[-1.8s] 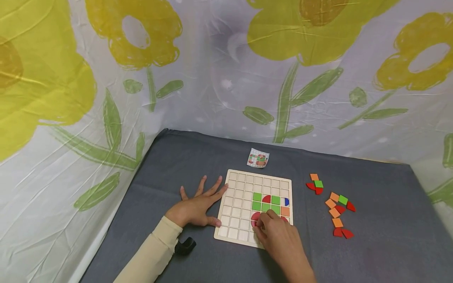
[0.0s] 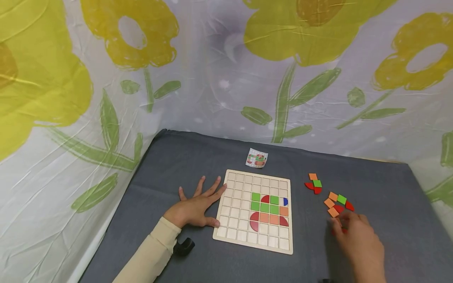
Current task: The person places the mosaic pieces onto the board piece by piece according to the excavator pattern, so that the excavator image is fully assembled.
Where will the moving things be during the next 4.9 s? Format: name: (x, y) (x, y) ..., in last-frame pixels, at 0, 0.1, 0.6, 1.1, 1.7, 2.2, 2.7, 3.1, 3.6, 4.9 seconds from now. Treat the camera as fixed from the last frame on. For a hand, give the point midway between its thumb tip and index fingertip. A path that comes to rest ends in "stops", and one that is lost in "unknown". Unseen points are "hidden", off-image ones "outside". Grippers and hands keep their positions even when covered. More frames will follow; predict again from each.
orange square tile: (334, 222) (333, 222) (332, 221) (323, 221) (304, 217) (280, 222) (267, 226) (265, 229) stops
right hand: (327, 217) (328, 217) (324, 220) (312, 219) (296, 217) (273, 220) (261, 225) (258, 228) stops

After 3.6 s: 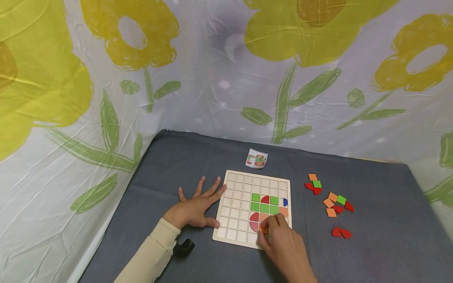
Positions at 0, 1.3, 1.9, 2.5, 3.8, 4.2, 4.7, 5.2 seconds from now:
orange square tile: (331, 212) (331, 212) (331, 212) (331, 212) (329, 211) (327, 212) (326, 213) (316, 212)
right hand: (257, 230) (256, 228) (286, 213) (326, 208) (322, 211) (320, 211) (319, 211) (310, 213)

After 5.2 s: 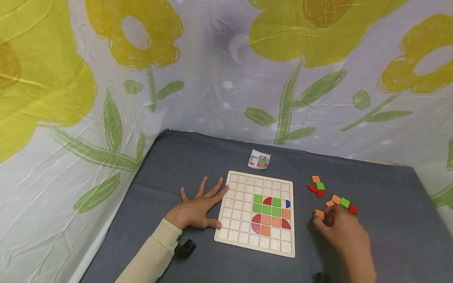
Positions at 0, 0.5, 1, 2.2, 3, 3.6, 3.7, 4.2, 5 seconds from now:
orange square tile: (319, 215) (292, 223) (279, 233) stops
right hand: (313, 215) (286, 222) (273, 232) (272, 232) (278, 229) (315, 227) (320, 227) (333, 234) (327, 235)

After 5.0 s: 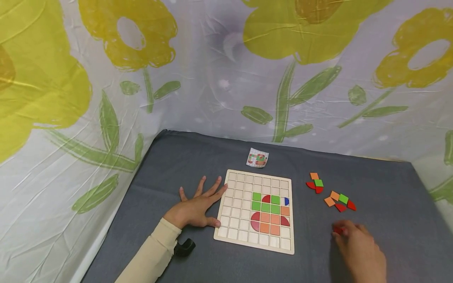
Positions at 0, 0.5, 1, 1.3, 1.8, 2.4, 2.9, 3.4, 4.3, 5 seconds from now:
red quarter-circle tile: (338, 230) (339, 229) (335, 231) (334, 232) (330, 230) (306, 229) (290, 231) (286, 232) stops
right hand: (326, 231) (327, 230) (321, 227) (319, 228) (321, 230) (300, 229) (283, 232) (279, 234) stops

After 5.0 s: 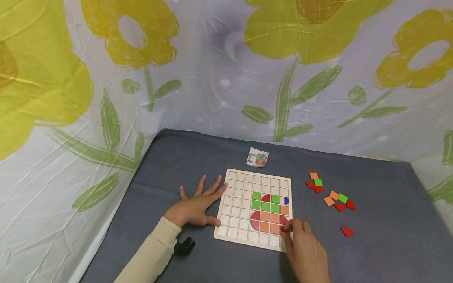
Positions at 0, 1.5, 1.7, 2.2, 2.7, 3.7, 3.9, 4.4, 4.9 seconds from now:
red quarter-circle tile: (347, 232) (347, 232) (347, 232) (347, 232) (345, 231) (315, 213) (304, 205) (285, 187) (272, 182)
right hand: (277, 232) (297, 224) (315, 223) (343, 232) (339, 234) (308, 214) (297, 207) (280, 189) (266, 185)

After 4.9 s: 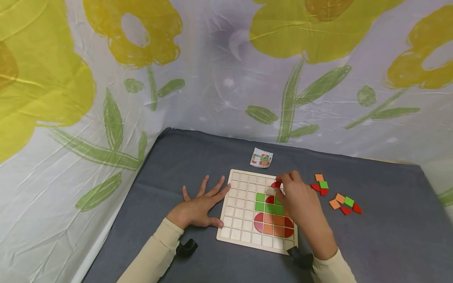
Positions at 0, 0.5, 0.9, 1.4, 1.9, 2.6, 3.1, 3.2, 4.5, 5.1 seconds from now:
red quarter-circle tile: (276, 185) (265, 187) (262, 188) stops
right hand: (270, 187) (260, 187) (258, 189) (255, 189) (255, 190) (254, 190) (254, 190) (255, 190) (282, 185) (310, 183)

